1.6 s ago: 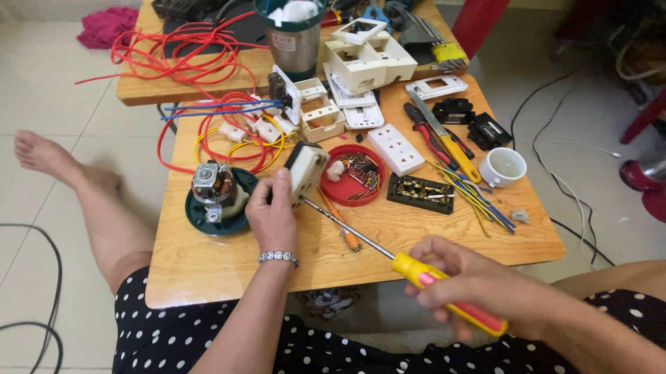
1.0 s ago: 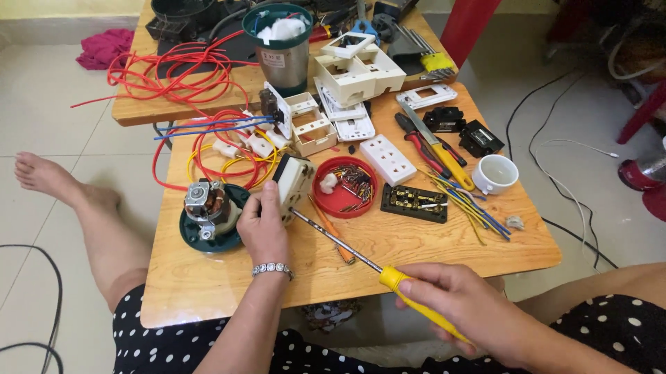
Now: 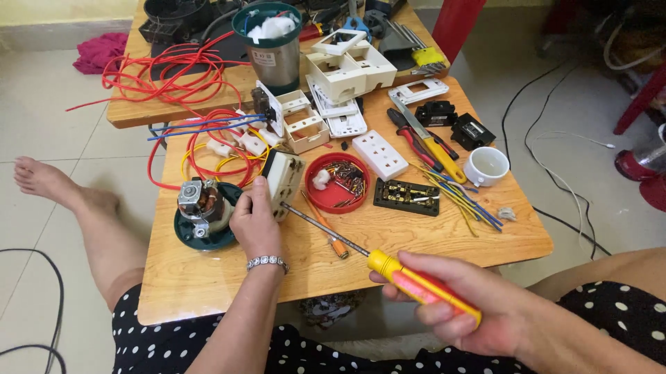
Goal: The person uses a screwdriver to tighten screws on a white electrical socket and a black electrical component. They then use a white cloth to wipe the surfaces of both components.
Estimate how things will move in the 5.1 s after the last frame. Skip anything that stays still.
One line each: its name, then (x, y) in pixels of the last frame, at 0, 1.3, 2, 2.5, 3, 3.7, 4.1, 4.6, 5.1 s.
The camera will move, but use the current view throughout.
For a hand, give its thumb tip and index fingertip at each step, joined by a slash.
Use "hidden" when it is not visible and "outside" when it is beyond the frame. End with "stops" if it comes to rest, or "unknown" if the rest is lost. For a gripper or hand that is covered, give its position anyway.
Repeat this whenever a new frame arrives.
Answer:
large yellow and red screwdriver: (381, 263) (387, 258) (413, 141) (405, 140) stops
white socket with black base: (281, 181) (286, 179) (274, 167) (265, 168) (295, 179) (312, 190) (291, 182) (275, 192) (290, 186)
left hand: (257, 181)/(272, 196) (264, 179)/(276, 194) (283, 177)/(264, 167) (260, 176)/(261, 178) (300, 195)/(286, 175) (316, 202)/(300, 177) (295, 198)/(271, 185) (286, 198)/(258, 184) (298, 209)/(286, 177)
right hand: (407, 257)/(390, 284) (414, 252)/(387, 273) (416, 158)/(421, 137) (408, 151)/(414, 135) (358, 145)/(354, 141) (329, 165)/(333, 165) (335, 163)/(343, 157) (339, 170)/(337, 163) (342, 171)/(340, 164)

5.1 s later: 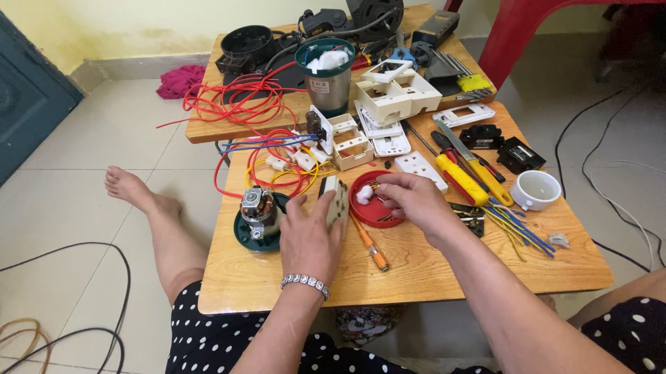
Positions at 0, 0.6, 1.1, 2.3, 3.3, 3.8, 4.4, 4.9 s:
black socket base with brass contacts: (464, 219) (464, 219) (464, 219) (464, 219) (448, 217) (439, 221) (444, 220) (437, 212)
yellow wire: (308, 179) (308, 179) (308, 179) (308, 179) (308, 179) (308, 179) (308, 179) (293, 178)
left hand: (340, 222)/(331, 192) (337, 227)/(319, 195) (340, 228)/(320, 194) (340, 232)/(348, 212) (374, 242)/(372, 228) (376, 242)/(370, 235) (383, 240)/(374, 215) (345, 193)/(334, 179)
right hand: (383, 189)/(380, 182) (383, 191)/(382, 184) (384, 190)/(383, 183) (403, 199)/(401, 194) (444, 213)/(451, 194) (439, 239)/(445, 204) (426, 226)/(448, 205) (420, 219)/(441, 200)

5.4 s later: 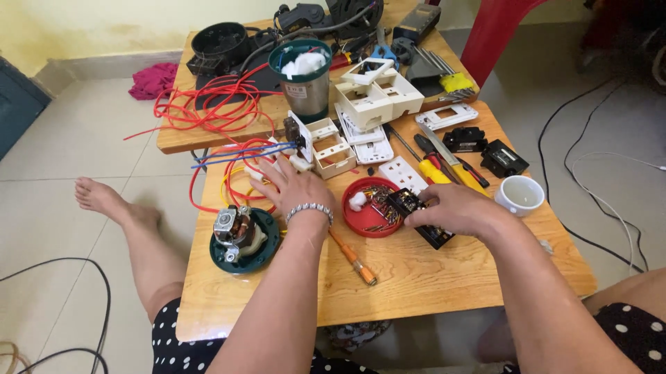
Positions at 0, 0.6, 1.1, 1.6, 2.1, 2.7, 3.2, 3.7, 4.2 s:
yellow wire: (255, 193) (301, 183) (305, 192) (305, 197) (305, 194) (318, 186) (312, 211) stops
left hand: (307, 180)/(299, 172) (373, 196)/(372, 194) (361, 234)/(365, 213) (341, 240)/(344, 237) (348, 233)/(354, 227) (375, 212)/(381, 197) (345, 235)/(349, 200) (320, 243)/(312, 197) (328, 229)/(315, 193)

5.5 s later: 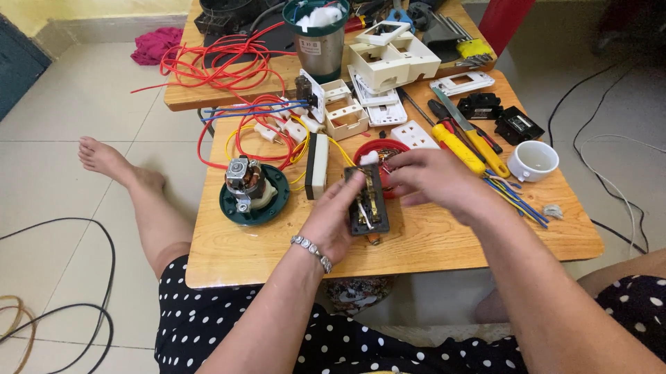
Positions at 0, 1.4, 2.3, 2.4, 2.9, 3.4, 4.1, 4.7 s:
black socket base with brass contacts: (366, 199) (342, 194) (346, 198) stops
small orange tester screwdriver: (371, 236) (388, 216) stops
left hand: (370, 164)/(361, 176) (354, 212)/(336, 188) (354, 216)/(343, 196) (355, 216)/(343, 196) (354, 218)/(345, 196) (355, 218)/(344, 198) (352, 215)/(341, 195) (350, 214)/(341, 194)
right hand: (390, 176)/(391, 163) (406, 221)/(399, 227) (404, 221)/(396, 227) (403, 220)/(396, 228) (402, 229)/(392, 227) (401, 233)/(394, 225) (400, 234)/(397, 224) (398, 220)/(393, 243)

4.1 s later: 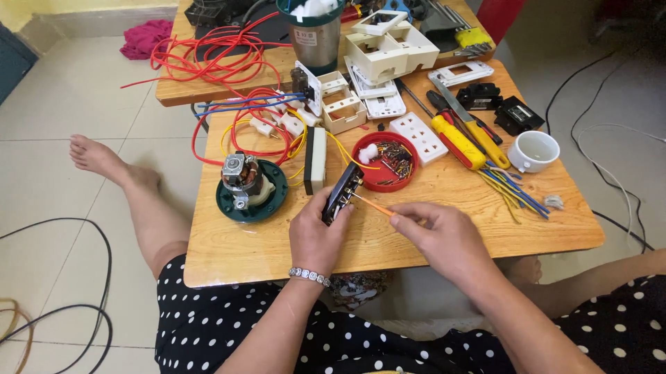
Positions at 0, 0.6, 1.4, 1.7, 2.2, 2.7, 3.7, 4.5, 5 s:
right hand: (400, 229)/(397, 219) (399, 215)/(394, 238) (398, 219)/(388, 223) (394, 219)/(386, 223) (394, 223)/(386, 215) (393, 226)/(389, 209) (393, 220)/(385, 213) (392, 216)/(384, 211) (388, 225)/(379, 210)

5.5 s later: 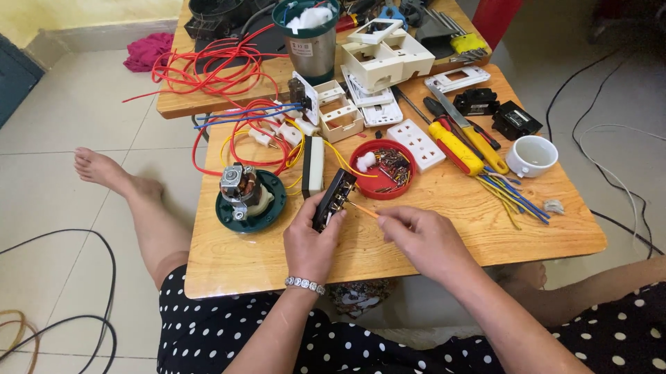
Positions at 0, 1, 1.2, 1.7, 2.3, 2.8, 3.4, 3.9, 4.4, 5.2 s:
black socket base with brass contacts: (334, 201) (334, 199) (333, 200) (334, 200) (334, 199) (333, 200) (333, 200) (332, 199) (362, 191) (351, 200)
small orange tester screwdriver: (378, 217) (380, 218) (383, 219) (381, 219) (383, 217) (384, 219) (396, 219) (439, 203) (411, 230) (411, 230)
left hand: (344, 215)/(331, 195) (344, 215)/(332, 195) (343, 215)/(332, 196) (343, 216)/(332, 195) (344, 215)/(331, 195) (344, 216)/(331, 196) (343, 215)/(331, 195) (345, 212)/(320, 183) (359, 189)/(349, 176) (334, 199)/(336, 190)
right hand: (386, 228)/(378, 220) (385, 229)/(377, 217) (383, 237)/(381, 217) (384, 226)/(378, 219) (387, 229)/(382, 212) (385, 232)/(379, 214) (404, 236)/(393, 217) (428, 216)/(442, 200) (386, 174)/(385, 176) (403, 204)/(404, 197)

